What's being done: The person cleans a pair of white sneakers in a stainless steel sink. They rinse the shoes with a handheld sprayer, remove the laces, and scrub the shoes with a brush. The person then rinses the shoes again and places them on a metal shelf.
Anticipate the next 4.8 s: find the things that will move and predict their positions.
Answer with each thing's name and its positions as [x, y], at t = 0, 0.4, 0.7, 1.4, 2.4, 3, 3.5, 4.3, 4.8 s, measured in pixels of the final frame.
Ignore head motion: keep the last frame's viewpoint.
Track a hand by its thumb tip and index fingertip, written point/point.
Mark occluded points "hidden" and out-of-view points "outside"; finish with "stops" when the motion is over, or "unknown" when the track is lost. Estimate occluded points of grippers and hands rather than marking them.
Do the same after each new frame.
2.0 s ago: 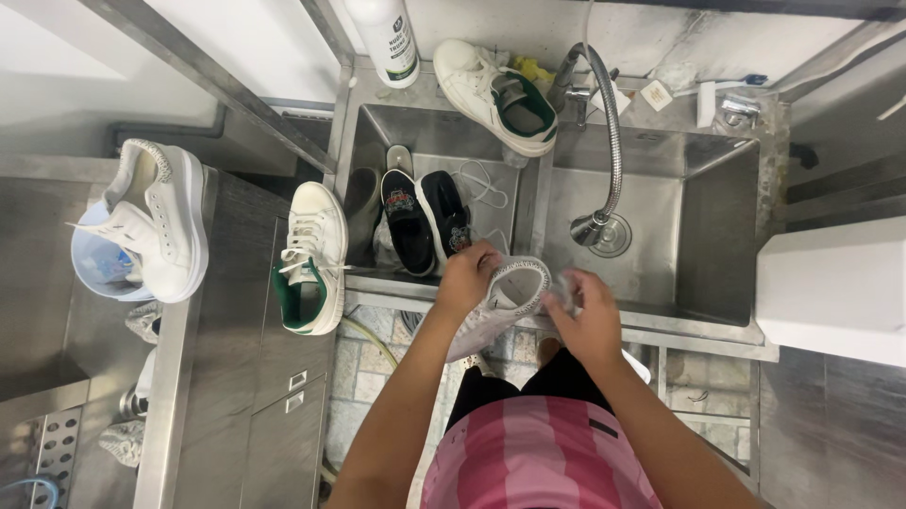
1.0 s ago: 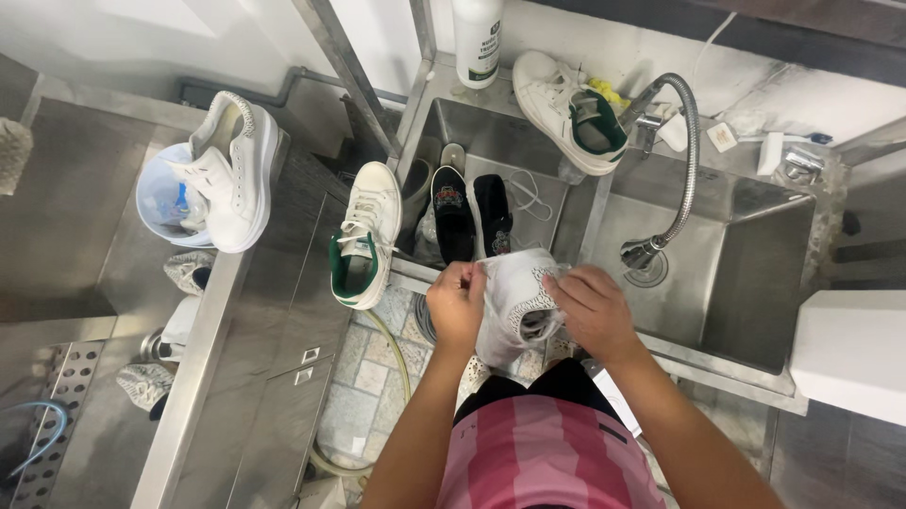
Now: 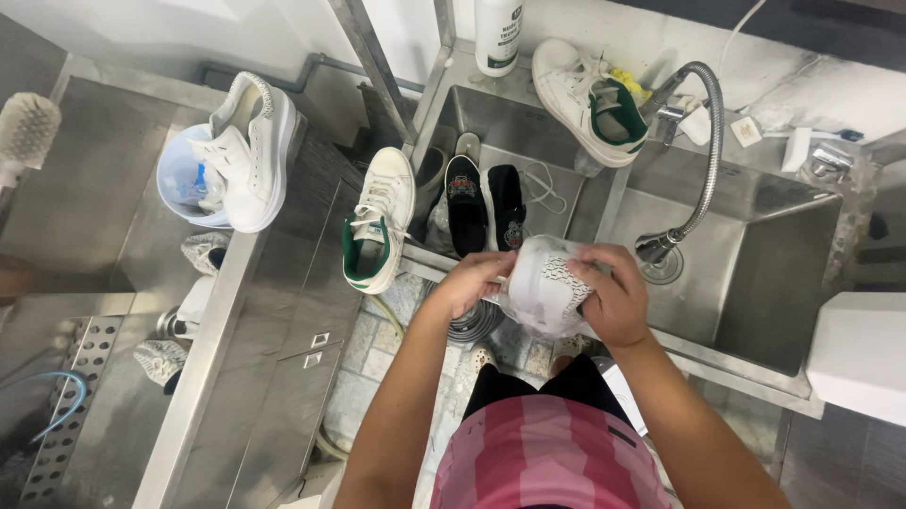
white sneaker with patterned heel: [549, 287] [567, 276] [596, 278] [631, 293] [586, 301] [578, 307] [589, 286] [541, 282] [489, 252]
clear plastic shoe cover: [538, 290] [553, 281] [579, 279] [600, 289] [568, 299] [544, 267] [478, 234] [135, 214] [169, 156]
left hand: [506, 262]/[519, 260] [520, 273]/[526, 271] [547, 280]/[552, 281] [540, 275]/[540, 268] [542, 268]/[538, 258] [508, 252]/[505, 240] [437, 236]/[432, 227] [82, 237]/[89, 233] [194, 195]/[193, 183]
right hand: [590, 275]/[572, 264] [611, 277]/[584, 255] [649, 270]/[627, 254] [717, 281]/[708, 280] [606, 311]/[599, 297] [600, 342]/[604, 324] [648, 341]/[636, 333] [584, 324]/[590, 317] [477, 227]/[479, 220]

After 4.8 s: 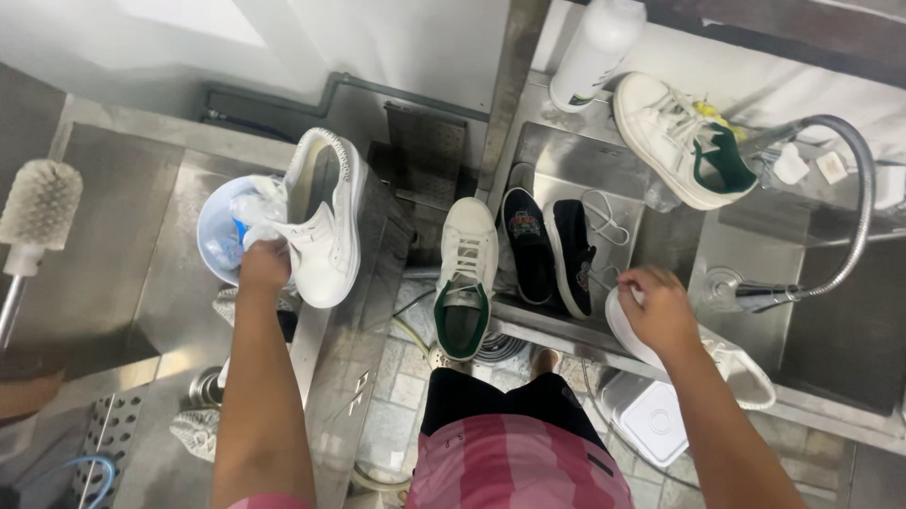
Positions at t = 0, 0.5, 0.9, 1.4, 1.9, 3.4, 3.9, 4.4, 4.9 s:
black slip-on shoe with tiger emblem: [571, 256] [578, 245] [589, 224] [495, 280] [261, 377] [283, 373] [293, 364] stops
black slip-on shoe with tiger emblem: [527, 245] [527, 245] [527, 245] [527, 245] [527, 245] [547, 220] [503, 135] [509, 137] [517, 134]
pale grey insole: [552, 185] [552, 185] [552, 185] [552, 185] [552, 185] [552, 185] [552, 185] [552, 185] [547, 237]
left hand: [287, 253]/[283, 238] [369, 300]/[357, 287] [529, 314]/[521, 301] [406, 409]/[398, 388] [258, 444]/[214, 426] [297, 382]/[270, 368] [453, 359]/[441, 333] [510, 348]/[502, 326] [567, 274]/[570, 269]
right hand: [625, 291]/[626, 282] [595, 253]/[586, 235] [594, 224]/[596, 215] [485, 305]/[495, 294] [231, 415]/[243, 399] [567, 238]/[570, 220] [532, 182]/[528, 168] [551, 198]/[544, 172] [811, 269]/[833, 262]

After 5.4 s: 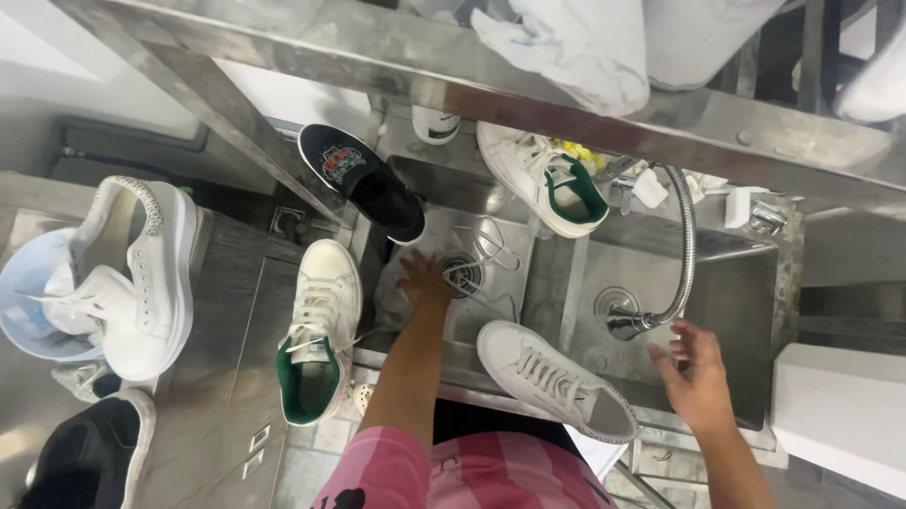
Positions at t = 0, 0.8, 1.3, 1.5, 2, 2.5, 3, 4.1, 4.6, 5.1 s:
white sneaker with patterned heel: [555, 382] [548, 379] [500, 342] [493, 332] [488, 295] [470, 304] [476, 309] [493, 307] [484, 304] [473, 313]
flexible chrome faucet sprayer: [631, 325] [631, 325] [631, 325] [631, 325] [536, 312] [499, 291] [499, 291] [503, 271] [503, 286] [503, 286]
left hand: [450, 290]/[435, 260] [463, 293]/[450, 283] [473, 382]/[463, 327] [469, 367]/[450, 324] [459, 331]/[442, 300] [446, 331]/[431, 302] [473, 307]/[473, 270] [557, 257]/[525, 276] [467, 307]/[470, 279] [464, 287]/[480, 299]
right hand: [653, 353]/[678, 327] [615, 412]/[628, 404] [572, 348]/[574, 316] [565, 331]/[570, 306] [540, 326]/[546, 305] [511, 304]/[508, 304] [486, 312]/[479, 309] [479, 323]/[476, 335] [479, 333]/[476, 319] [480, 366]/[473, 346]

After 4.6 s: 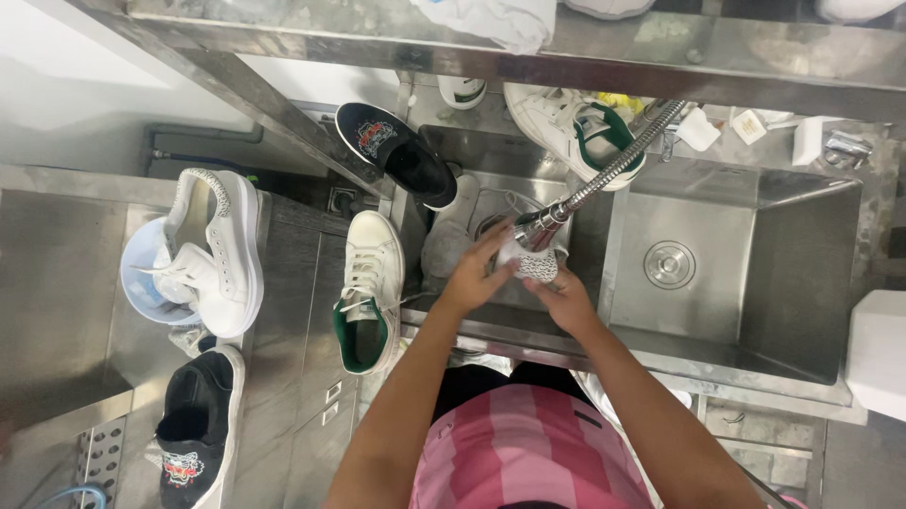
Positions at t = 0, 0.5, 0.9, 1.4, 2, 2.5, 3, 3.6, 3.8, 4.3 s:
white sneaker with patterned heel: [531, 259] [520, 269] [539, 258] [518, 258] [558, 275] [574, 283] [584, 287] [494, 262] [497, 251] [491, 266]
left hand: [511, 259]/[512, 231] [508, 243]/[526, 254] [520, 257]/[521, 244] [510, 256]/[487, 216] [499, 213]/[506, 205] [501, 227]/[512, 225] [518, 242]/[515, 234] [448, 287]/[446, 273] [442, 290]/[438, 279] [447, 274]/[471, 271]
right hand: [526, 285]/[522, 272] [528, 315]/[520, 296] [539, 299]/[534, 293] [535, 261]/[530, 270] [572, 301]/[577, 295] [585, 326]/[584, 314] [595, 327]/[592, 317] [528, 247]/[536, 237] [521, 228]/[534, 220] [511, 237]/[523, 232]

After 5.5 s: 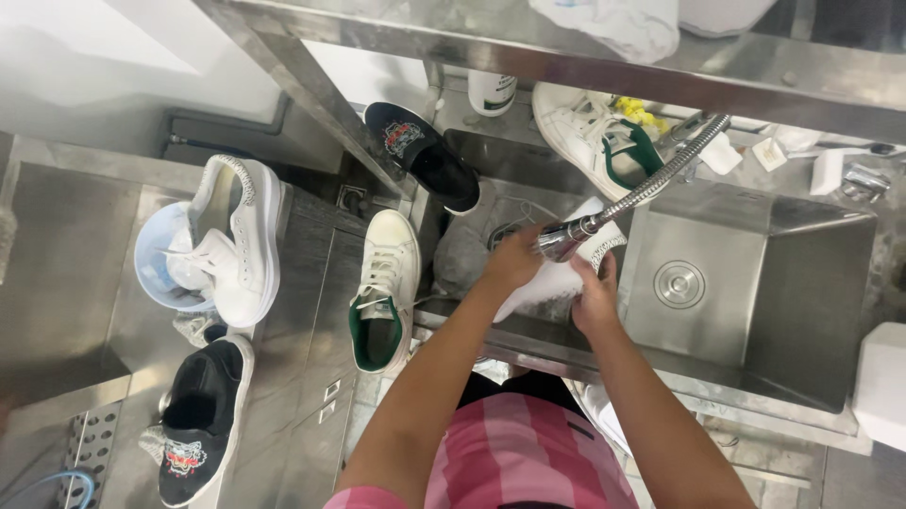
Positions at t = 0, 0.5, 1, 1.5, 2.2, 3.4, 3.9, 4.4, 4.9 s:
white sneaker with patterned heel: [561, 269] [563, 267] [513, 265] [501, 282] [518, 312] [526, 361] [563, 367] [549, 384] [544, 389]
left hand: [550, 251]/[551, 217] [527, 275]/[530, 241] [491, 332]/[469, 280] [469, 317]/[445, 284] [492, 360]/[454, 309] [509, 426]/[476, 372] [553, 417]/[526, 378] [560, 395]/[514, 386] [548, 401]/[528, 388]
right hand: [575, 261]/[590, 240] [591, 254]/[600, 245] [545, 240]/[539, 240] [577, 244]/[553, 245] [566, 290]/[575, 261] [578, 324]/[573, 290] [588, 324]/[584, 288] [560, 367]/[544, 361] [556, 364]/[558, 361]

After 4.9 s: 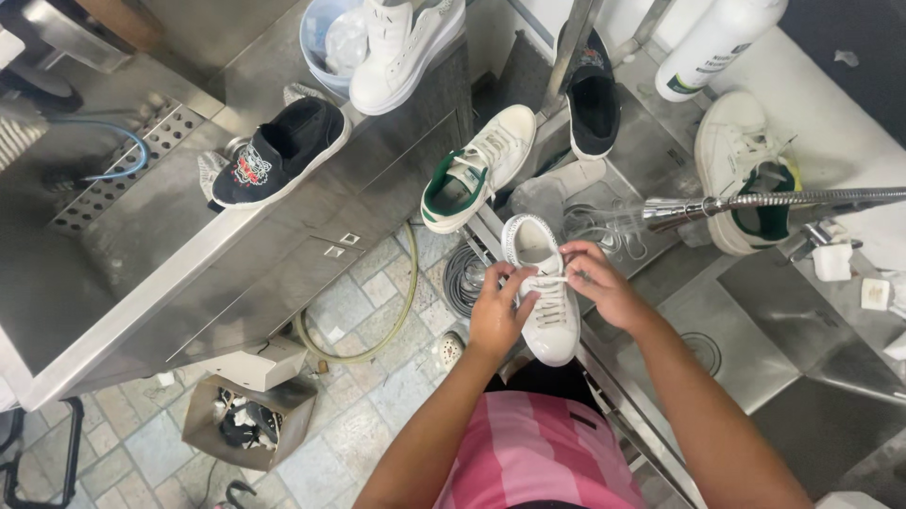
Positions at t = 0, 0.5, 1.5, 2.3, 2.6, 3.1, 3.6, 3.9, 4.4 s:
white sneaker with patterned heel: [542, 290] [535, 290] [544, 302] [563, 308] [559, 301] [558, 297] [560, 306] [558, 301] [556, 298]
left hand: [538, 299]/[534, 275] [529, 294]/[526, 267] [548, 282]/[541, 270] [563, 288]/[548, 281] [561, 280]/[541, 277] [542, 273]/[547, 268] [552, 266]/[556, 278] [555, 273]/[560, 279] [556, 265]/[547, 253]
right hand: [567, 281]/[570, 281] [553, 297]/[552, 294] [570, 293]/[561, 276] [597, 286]/[593, 281] [594, 287]/[592, 284] [562, 295]/[569, 263] [563, 298]/[560, 267] [564, 296]/[565, 263] [566, 299]/[569, 261]

